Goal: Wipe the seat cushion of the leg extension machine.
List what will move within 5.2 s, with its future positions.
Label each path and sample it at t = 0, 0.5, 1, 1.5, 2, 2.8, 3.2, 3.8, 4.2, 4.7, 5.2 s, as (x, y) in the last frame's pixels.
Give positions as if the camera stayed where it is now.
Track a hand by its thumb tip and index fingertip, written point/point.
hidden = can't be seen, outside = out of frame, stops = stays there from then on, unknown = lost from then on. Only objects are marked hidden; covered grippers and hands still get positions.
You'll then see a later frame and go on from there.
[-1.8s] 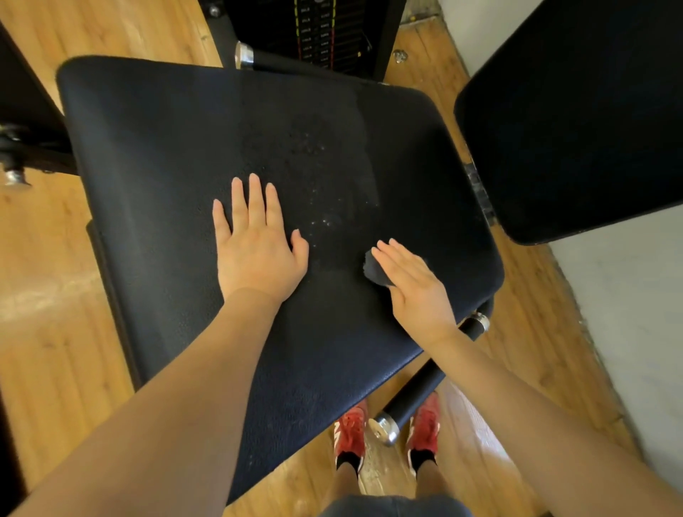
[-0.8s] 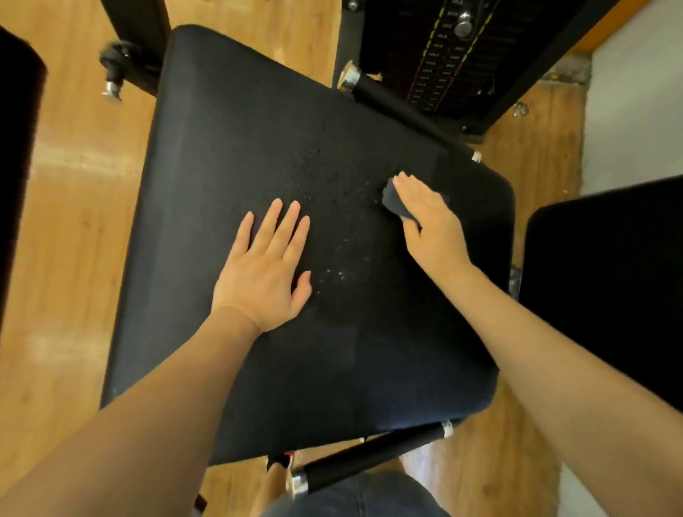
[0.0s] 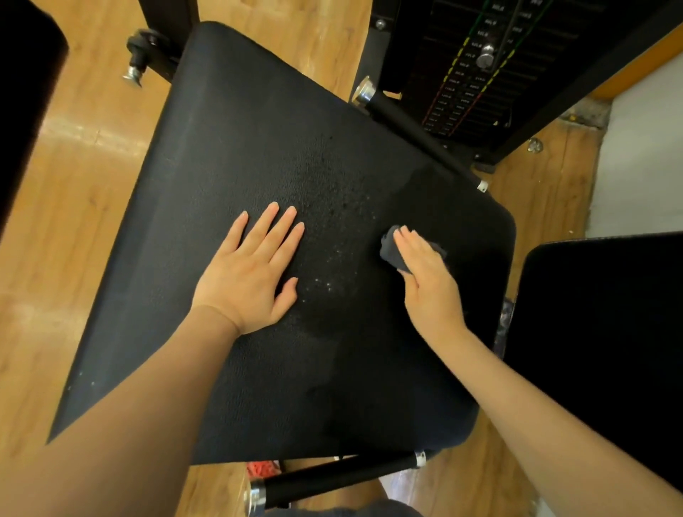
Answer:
dark gray folded cloth: (404, 249) (409, 207) (445, 164) (426, 229) (349, 333) (313, 395) (365, 327) (396, 395) (303, 400) (289, 377) (276, 376)
left hand: (294, 274)/(292, 222) (293, 274)/(291, 222) (292, 275)/(290, 223) (293, 274)/(291, 222) (293, 274)/(291, 222) (295, 275)/(293, 221) (297, 272)/(300, 217) (227, 324)/(242, 270) (225, 324)/(239, 271) (226, 322)/(241, 268) (230, 322)/(242, 266)
right hand: (408, 267)/(401, 228) (407, 228)/(412, 188) (444, 172)/(452, 138) (436, 250)/(431, 213) (352, 352)/(338, 313) (310, 406)/(298, 371) (362, 344)/(369, 307) (390, 414)/(414, 385) (304, 424)/(317, 385) (303, 406)/(281, 357) (277, 396)/(266, 354)

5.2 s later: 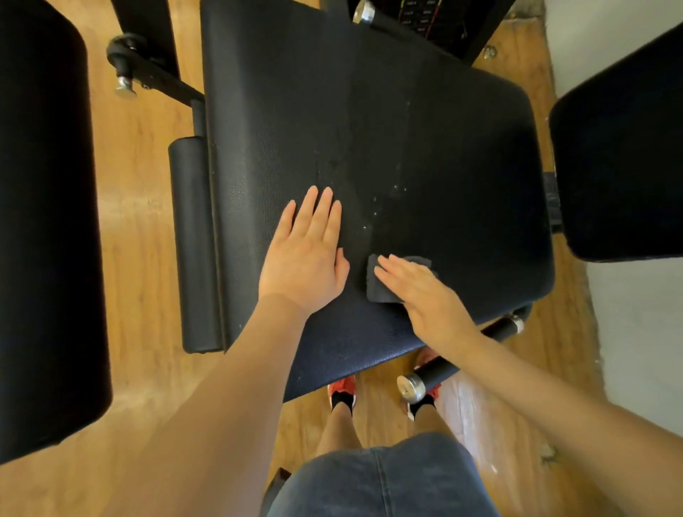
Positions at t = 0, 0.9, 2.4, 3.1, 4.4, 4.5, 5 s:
dark gray folded cloth: (394, 278) (398, 172) (394, 97) (399, 116) (394, 75) (399, 58) (394, 77)
left hand: (345, 240)/(335, 189) (338, 246)/(323, 207) (335, 247)/(327, 199) (333, 248)/(327, 199) (334, 247)/(327, 195) (334, 248)/(330, 188) (333, 248)/(329, 195)
right hand: (402, 293)/(376, 265) (420, 184)/(390, 155) (393, 119)/(379, 73) (415, 138)/(388, 110) (402, 90)/(385, 49) (397, 76)/(387, 35) (413, 87)/(388, 65)

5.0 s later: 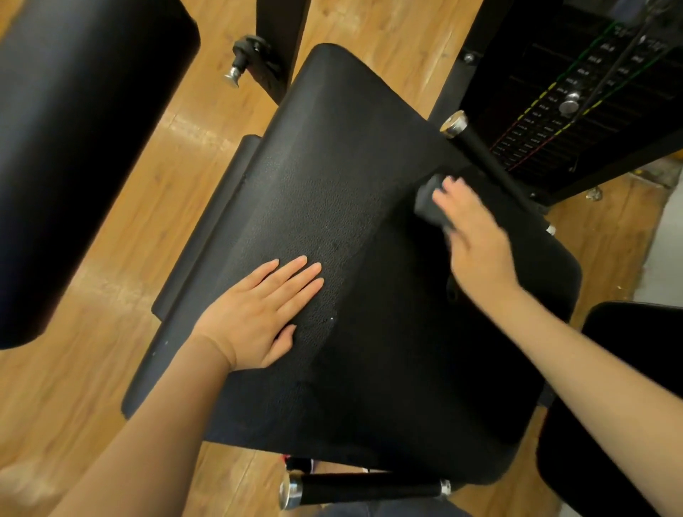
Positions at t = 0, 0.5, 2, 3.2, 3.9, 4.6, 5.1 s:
dark gray folded cloth: (439, 201) (366, 269) (430, 200) (443, 128) (371, 170) (340, 248) (378, 214)
right hand: (451, 220)/(438, 188) (380, 288)/(353, 259) (434, 223)/(421, 177) (437, 145)/(442, 106) (366, 197)/(359, 153) (338, 268)/(322, 232) (367, 246)/(363, 198)

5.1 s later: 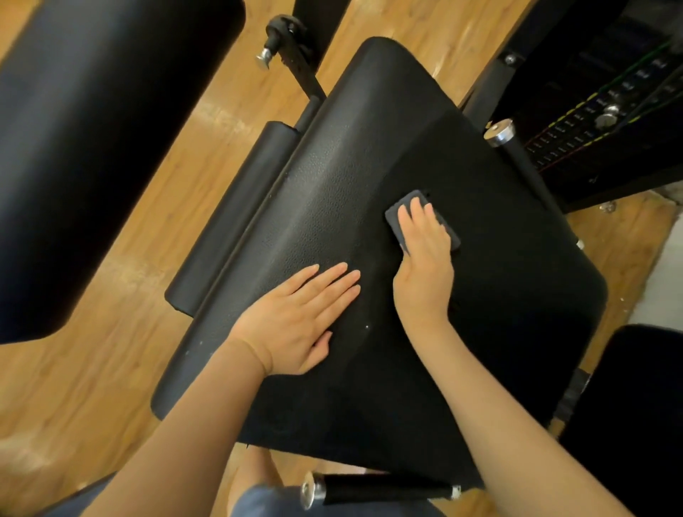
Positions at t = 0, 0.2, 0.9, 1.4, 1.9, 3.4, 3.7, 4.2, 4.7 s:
dark gray folded cloth: (418, 223) (394, 281) (404, 280) (307, 416) (314, 387) (351, 320) (309, 322) (351, 205) (399, 134)
left hand: (328, 328)/(349, 279) (329, 326)/(339, 271) (296, 341)/(320, 291) (265, 355)/(286, 306) (266, 341)/(273, 281) (260, 337)/(274, 287) (255, 338)/(257, 276) (258, 339)/(260, 278) (270, 329)/(253, 270)
right hand: (404, 254)/(405, 205) (384, 304)/(382, 265) (407, 308)/(410, 263) (313, 446)/(312, 400) (306, 410)/(310, 365) (358, 350)/(357, 309) (296, 339)/(301, 300) (351, 225)/(356, 181) (406, 157)/(395, 109)

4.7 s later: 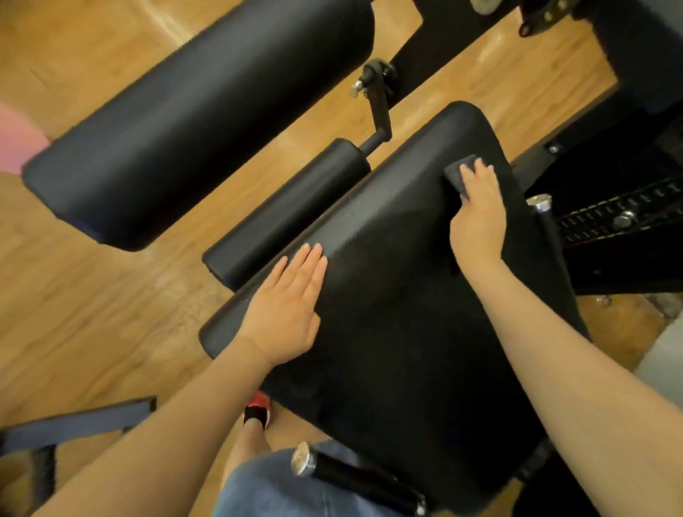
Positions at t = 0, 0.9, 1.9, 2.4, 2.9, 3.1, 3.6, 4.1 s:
dark gray folded cloth: (466, 179) (412, 208) (459, 193) (408, 199) (403, 187) (456, 139) (390, 195) (317, 256)
left hand: (317, 303)/(324, 249) (334, 305)/(311, 261) (333, 305)/(313, 258) (333, 306)/(312, 260) (333, 306)/(312, 260) (332, 307)/(310, 262) (335, 306)/(313, 262) (271, 360)/(222, 302)
right hand: (467, 199)/(468, 160) (438, 227)/(412, 206) (456, 212)/(456, 175) (410, 224)/(393, 188) (407, 218)/(380, 189) (460, 164)/(440, 132) (399, 216)/(384, 182) (311, 271)/(303, 237)

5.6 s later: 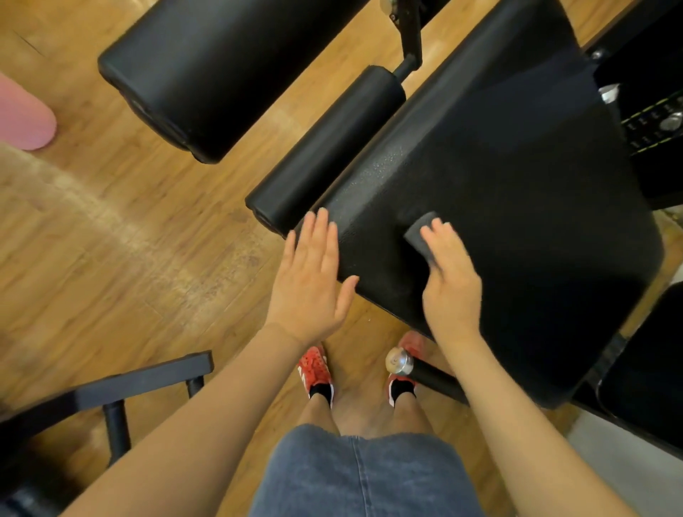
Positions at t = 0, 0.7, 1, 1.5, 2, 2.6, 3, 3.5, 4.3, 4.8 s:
dark gray folded cloth: (428, 239) (489, 183) (466, 239) (574, 88) (545, 58) (578, 72) (585, 44) (559, 57) (615, 187) (659, 242)
left hand: (353, 270)/(326, 224) (357, 255)/(336, 212) (401, 206)/(371, 160) (476, 142)/(462, 88) (470, 149)/(447, 109) (529, 63)/(517, 21) (520, 74)/(515, 31) (518, 72)/(515, 27) (523, 71)/(520, 26) (522, 71)/(521, 24)
right hand: (432, 258)/(429, 225) (480, 206)/(489, 169) (474, 262)/(455, 230) (566, 108)/(580, 70) (539, 85)/(552, 39) (579, 108)/(586, 61) (577, 80)/(592, 35) (552, 97)/(560, 44) (607, 211)/(615, 179) (646, 253)/(666, 238)

